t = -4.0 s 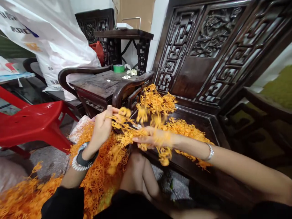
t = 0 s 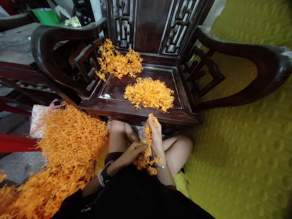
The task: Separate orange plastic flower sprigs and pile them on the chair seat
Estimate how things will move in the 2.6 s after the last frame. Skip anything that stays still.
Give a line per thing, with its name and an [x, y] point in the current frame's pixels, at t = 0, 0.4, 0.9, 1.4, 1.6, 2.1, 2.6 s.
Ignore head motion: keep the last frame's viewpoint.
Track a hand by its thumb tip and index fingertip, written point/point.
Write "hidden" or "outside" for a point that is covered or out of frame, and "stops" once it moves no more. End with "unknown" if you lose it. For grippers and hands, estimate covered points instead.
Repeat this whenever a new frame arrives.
branching orange plastic flower sprig: [147, 147] [151, 144] [152, 154] [124, 141] [127, 142] [118, 144] [131, 138]
left hand: [148, 144]/[144, 154] [148, 144]/[144, 154] [144, 155]/[136, 168] [121, 137]/[123, 150] [123, 129]/[127, 138] [114, 119]/[114, 134] [127, 122]/[127, 135]
right hand: [150, 117]/[150, 123] [168, 110]/[165, 127] [215, 117]/[185, 138] unknown

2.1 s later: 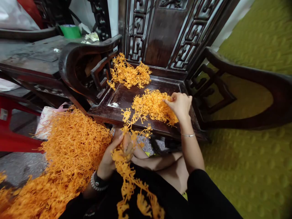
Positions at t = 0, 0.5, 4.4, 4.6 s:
branching orange plastic flower sprig: [127, 161] [139, 156] hidden hidden
left hand: [125, 134]/[122, 149] [137, 137]/[134, 150] unknown
right hand: [166, 98]/[171, 102] [141, 126]/[132, 128] [160, 99]/[168, 101] [163, 99]/[170, 99]

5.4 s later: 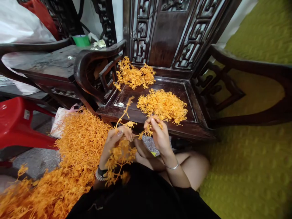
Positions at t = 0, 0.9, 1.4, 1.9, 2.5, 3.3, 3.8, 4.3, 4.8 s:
branching orange plastic flower sprig: [125, 143] [137, 147] [144, 154] [160, 143] [163, 131] [175, 146] [168, 148] [151, 171] [146, 175]
left hand: [123, 130]/[129, 139] [131, 127]/[133, 140] [136, 135]/[138, 152] [132, 123]/[129, 138] [140, 112]/[141, 122] [141, 157]/[135, 155] [164, 157]/[168, 143] [160, 150]/[163, 160] [161, 161]/[153, 172]
right hand: [151, 119]/[147, 123] [139, 137]/[141, 125] [147, 135]/[145, 141] [180, 108]/[178, 107] [182, 101]/[176, 95] [208, 101]/[198, 95] [197, 119]/[188, 102] [181, 154]/[186, 125] [163, 135]/[142, 126]

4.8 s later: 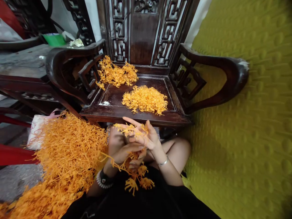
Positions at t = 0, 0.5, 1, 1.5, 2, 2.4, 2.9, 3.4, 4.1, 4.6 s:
branching orange plastic flower sprig: [132, 159] [134, 154] [137, 154] [140, 153] [129, 152] [129, 138] [132, 138] [136, 150] [137, 164] [117, 148]
small tuft of orange plastic flowers: hidden hidden [159, 134] [180, 127] [183, 100] [154, 93] hidden hidden hidden hidden
small tuft of orange plastic flowers: hidden hidden hidden hidden hidden hidden hidden hidden [223, 131] [156, 91]
left hand: [145, 145]/[140, 157] [138, 134]/[136, 149] [139, 150]/[132, 166] [140, 150]/[133, 166] [126, 141]/[123, 161] [127, 130]/[134, 140] [132, 131]/[137, 145] [140, 140]/[138, 157] [131, 155]/[126, 169] [109, 126]/[108, 137]
right hand: [144, 121]/[126, 118] [149, 111]/[149, 125] [204, 114]/[176, 137] [234, 124]/[187, 130] [188, 70]/[182, 91] [151, 90]/[151, 94] [152, 97]/[146, 101] [144, 107]/[140, 114] [253, 120]/[215, 131] [152, 87]/[155, 92]

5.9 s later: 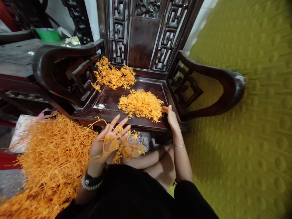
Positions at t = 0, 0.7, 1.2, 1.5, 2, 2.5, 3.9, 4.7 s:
branching orange plastic flower sprig: [120, 141] [122, 138] [125, 152] [137, 168] [134, 178] [135, 189] [117, 148] [128, 156]
left hand: [111, 124]/[117, 114] [123, 119]/[133, 114] [127, 133]/[137, 128] [117, 143]/[122, 147] [117, 185]/[126, 188] [130, 186]/[125, 173] [121, 141]/[124, 137] [136, 157]/[137, 170]
right hand: [172, 105]/[164, 109] [134, 139]/[130, 134] [125, 148]/[128, 142] [138, 154]/[139, 153] [133, 161]/[135, 151] [130, 174]/[127, 147] [150, 150]/[148, 147] [144, 146]/[136, 137]

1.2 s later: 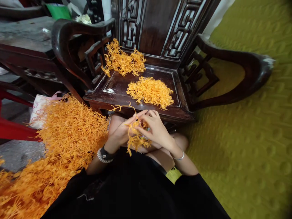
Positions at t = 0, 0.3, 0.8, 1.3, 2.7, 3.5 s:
branching orange plastic flower sprig: [136, 131] [147, 145] [145, 151] [145, 161] [127, 129] [136, 137]
left hand: [138, 114]/[148, 110] [129, 122]/[133, 127] [129, 156]/[138, 157] [139, 159]/[135, 147] [131, 123]/[133, 120] [144, 138]/[144, 150]
right hand: [137, 127]/[139, 123] [149, 132]/[150, 132] [144, 137]/[146, 130] [142, 147]/[139, 126] [157, 135]/[155, 132] [154, 127]/[146, 120]

